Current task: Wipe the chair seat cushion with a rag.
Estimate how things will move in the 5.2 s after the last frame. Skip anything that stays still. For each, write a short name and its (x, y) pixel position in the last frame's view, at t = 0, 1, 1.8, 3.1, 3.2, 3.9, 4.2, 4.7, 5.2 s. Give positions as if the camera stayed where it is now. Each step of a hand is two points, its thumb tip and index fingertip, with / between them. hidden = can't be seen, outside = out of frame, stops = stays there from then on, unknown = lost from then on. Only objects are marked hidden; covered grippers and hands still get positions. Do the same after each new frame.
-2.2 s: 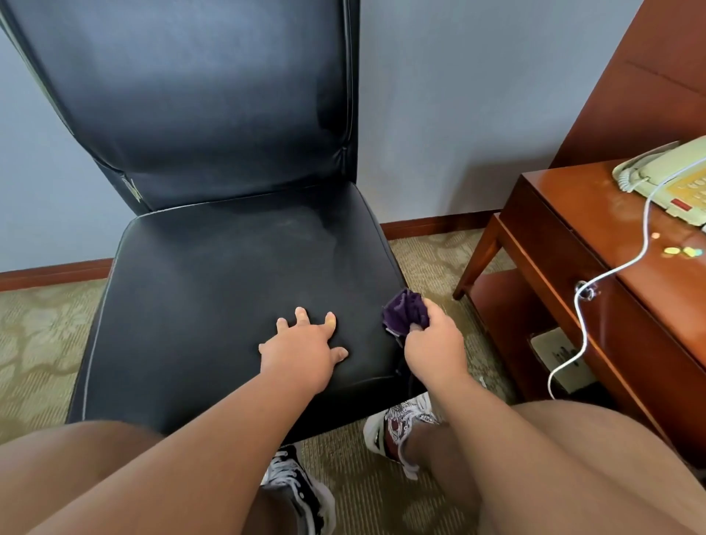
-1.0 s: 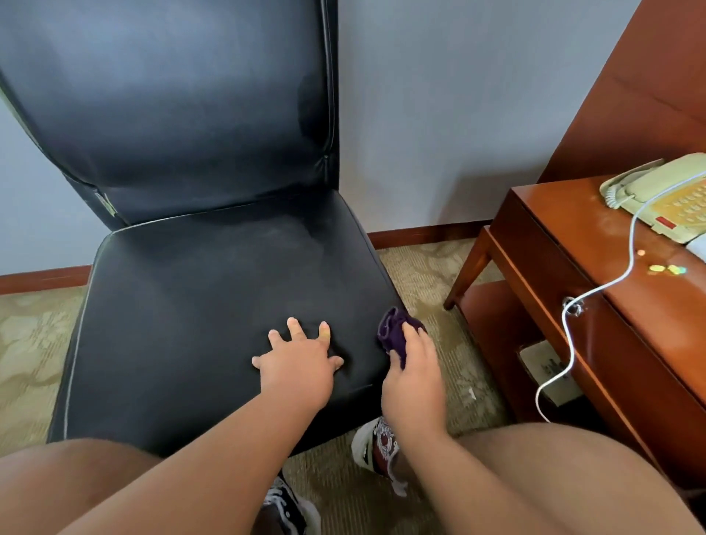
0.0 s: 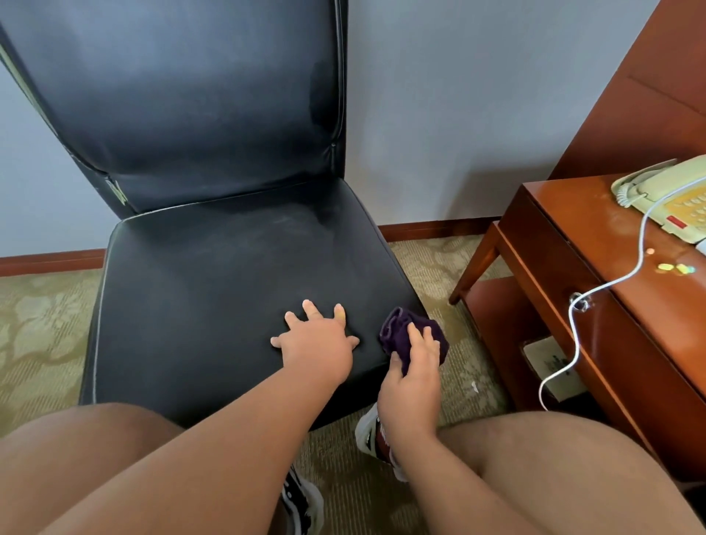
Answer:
black leather swivel chair: (237, 240) (230, 247) (231, 248) (224, 247) (220, 249) (211, 253) (210, 253) (200, 267) (199, 260)
purple rag: (409, 336) (323, 364) (350, 338) (357, 319) (362, 312) (347, 341) (371, 310) (345, 355) (363, 327)
left hand: (352, 334)/(336, 298) (262, 373)/(258, 327) (269, 372)/(262, 327) (297, 360)/(281, 319) (305, 357)/(287, 315) (299, 365)/(298, 322) (281, 381)/(279, 336) (301, 372)/(293, 330) (311, 365)/(302, 324)
right hand: (396, 353)/(409, 322) (308, 385)/(311, 346) (331, 362)/(340, 324) (357, 332)/(358, 302) (365, 322)/(367, 293) (351, 350)/(355, 322) (375, 314)/(382, 292) (342, 371)/(346, 343) (366, 334)/(372, 302)

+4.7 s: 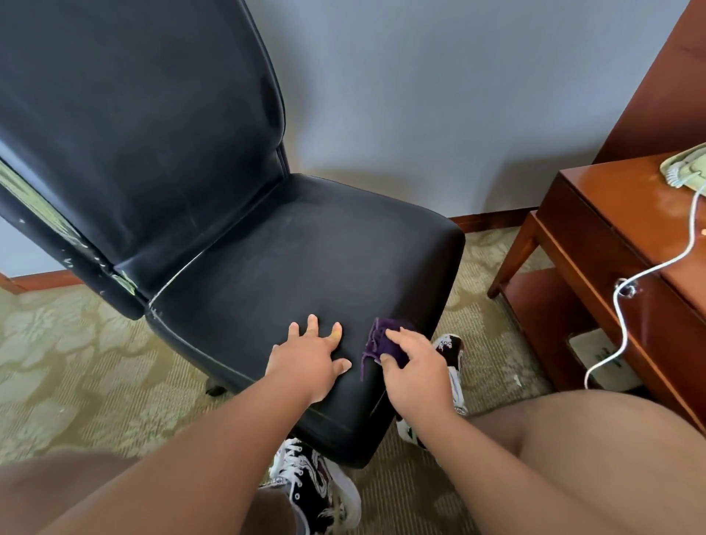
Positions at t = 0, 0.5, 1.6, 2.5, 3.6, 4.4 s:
black leather swivel chair: (256, 265) (255, 258) (259, 263) (249, 272) (237, 273) (239, 280)
purple rag: (386, 341) (401, 315) (404, 323) (411, 367) (390, 364) (370, 346)
left hand: (346, 356)/(338, 320) (355, 350)/(345, 314) (367, 344)/(354, 309) (367, 374)/(360, 319) (349, 394)/(349, 329) (345, 376)/(338, 319)
right hand: (384, 355)/(386, 330) (405, 322)/(409, 292) (409, 328)/(408, 305) (421, 380)/(417, 338) (394, 372)/(405, 346) (361, 367)/(359, 326)

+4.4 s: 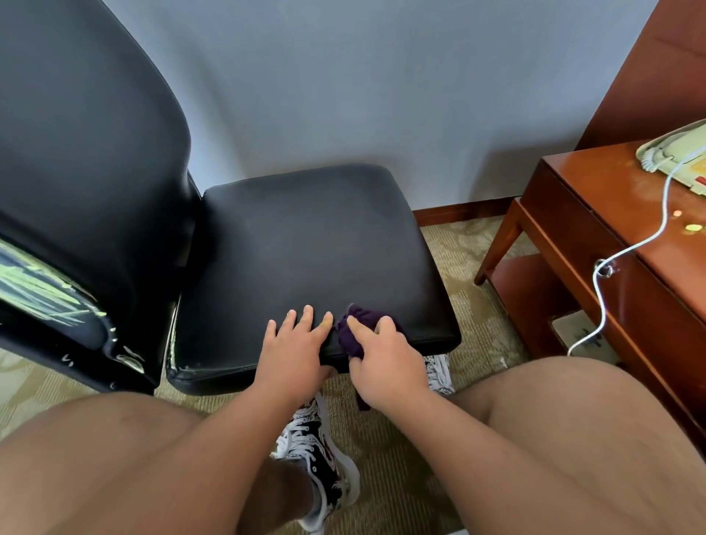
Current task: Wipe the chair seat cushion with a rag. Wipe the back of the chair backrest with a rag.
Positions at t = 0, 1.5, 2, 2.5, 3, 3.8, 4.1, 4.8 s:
black leather swivel chair: (229, 267) (220, 271) (222, 265) (205, 272) (204, 275) (208, 270) (202, 274) (214, 268)
purple rag: (362, 329) (373, 325) (291, 349) (296, 353) (277, 351) (204, 363) (246, 365) (186, 375)
left hand: (337, 359)/(329, 304) (269, 378)/(254, 316) (278, 369)/(263, 315) (227, 376)/(215, 353) (126, 392)/(76, 420) (138, 391)/(124, 371) (143, 394)/(124, 376) (145, 391)/(129, 375)
right hand: (354, 349)/(350, 310) (372, 338)/(375, 305) (289, 372)/(285, 341) (298, 367)/(291, 332) (285, 363)/(271, 334) (218, 375)/(204, 349) (263, 377)/(248, 354) (205, 386)/(165, 371)

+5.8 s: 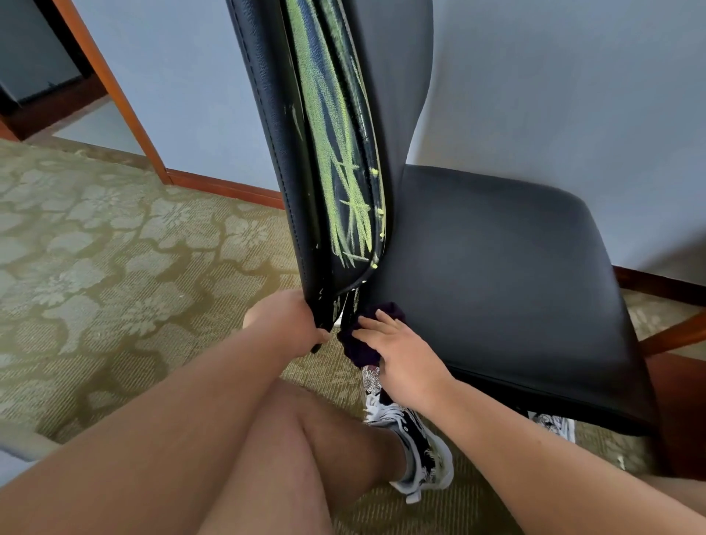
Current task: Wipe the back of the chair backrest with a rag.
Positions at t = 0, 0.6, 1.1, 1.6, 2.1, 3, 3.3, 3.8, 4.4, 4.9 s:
black leather swivel chair: (425, 247) (422, 245) (419, 248) (423, 244) (424, 239) (424, 241) (423, 234) (419, 239) (418, 239) (421, 231)
purple rag: (365, 338) (351, 332) (408, 354) (358, 328) (346, 317) (357, 322) (351, 304) (356, 317) (364, 320) (361, 277)
left hand: (328, 328)/(314, 310) (321, 318)/(306, 308) (324, 322)/(307, 312) (324, 325)/(314, 314) (318, 316)/(306, 311) (323, 321)/(312, 314) (312, 310)/(307, 311) stops
right hand: (383, 355)/(350, 319) (370, 334)/(340, 311) (429, 373)/(398, 338) (364, 335)/(347, 304) (355, 308)/(344, 272) (368, 296)/(364, 273) (365, 280)/(358, 248) (370, 314)/(361, 285) (379, 316)/(366, 290) (364, 250)/(364, 235)

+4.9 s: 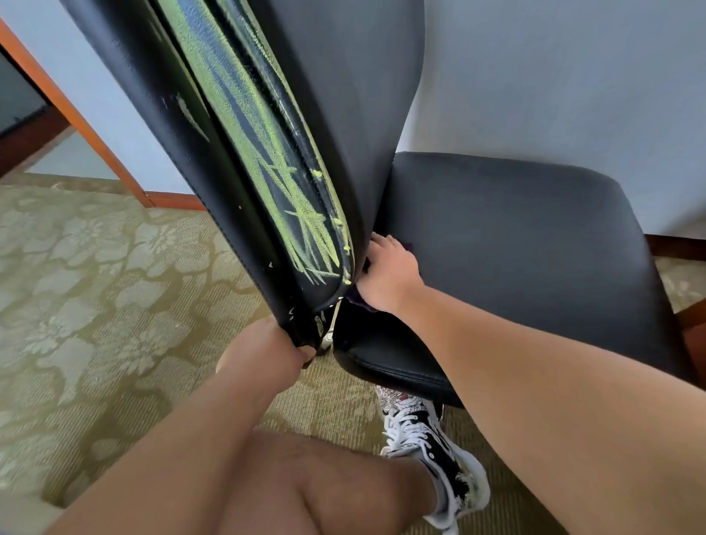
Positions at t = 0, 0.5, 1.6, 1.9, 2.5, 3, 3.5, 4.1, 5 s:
black leather swivel chair: (419, 237) (420, 240) (420, 239) (419, 247) (424, 260) (426, 268) (423, 257) stops
purple rag: (359, 296) (350, 319) (357, 314) (360, 353) (518, 391) (647, 389) (380, 356) (359, 344) (354, 361)
left hand: (305, 343)/(299, 340) (300, 339)/(299, 338) (305, 343)/(298, 338) (309, 351)/(300, 342) (321, 365)/(301, 349) (334, 372)/(313, 349) (323, 363)/(304, 353) (323, 365)/(310, 357) (312, 369)/(308, 359)
right hand: (358, 265)/(355, 246) (340, 325)/(332, 313) (353, 304)/(342, 290) (360, 364)/(347, 348) (523, 402)/(510, 369) (661, 370)/(660, 354) (378, 378)/(368, 332) (343, 348)/(354, 325) (343, 341)/(350, 329)

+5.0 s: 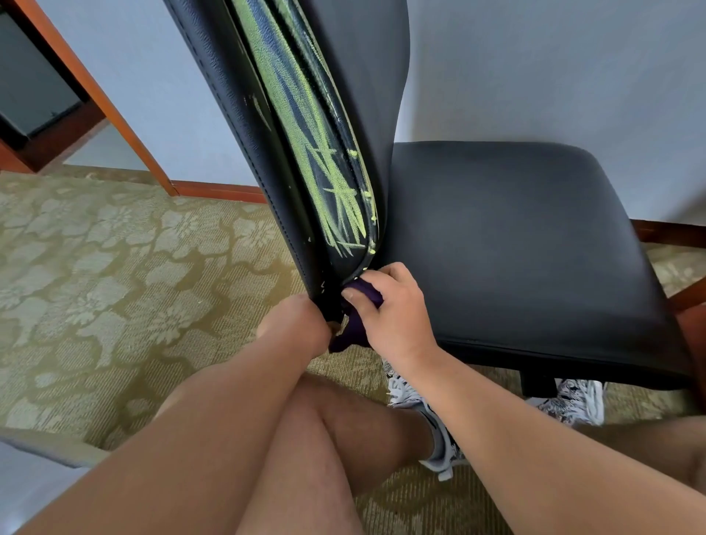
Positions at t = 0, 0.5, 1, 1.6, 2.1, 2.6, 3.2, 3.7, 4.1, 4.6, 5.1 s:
black leather swivel chair: (425, 225) (426, 224) (425, 224) (422, 223) (431, 239) (441, 233) (440, 225) (440, 231) stops
purple rag: (357, 309) (357, 301) (359, 300) (353, 323) (395, 321) (371, 332) (371, 331) (355, 335) (349, 343) (354, 320) (350, 360)
left hand: (322, 320)/(318, 314) (333, 320)/(318, 313) (323, 317)/(315, 315) (327, 319)/(318, 316) (333, 315)/(313, 289) (336, 320)/(319, 300) (341, 315)/(327, 300) (335, 314)/(321, 307) (334, 310)/(322, 306) (333, 311)/(323, 304) (333, 311)/(326, 312)
right hand: (348, 291)/(354, 283) (350, 288)/(358, 278) (359, 276)/(363, 265) (354, 296)/(350, 284) (402, 303)/(396, 286) (369, 301)/(365, 288) (374, 309)/(366, 304) (350, 313)/(351, 313) (354, 326)/(347, 320) (349, 309)/(341, 300) (357, 320)/(350, 306)

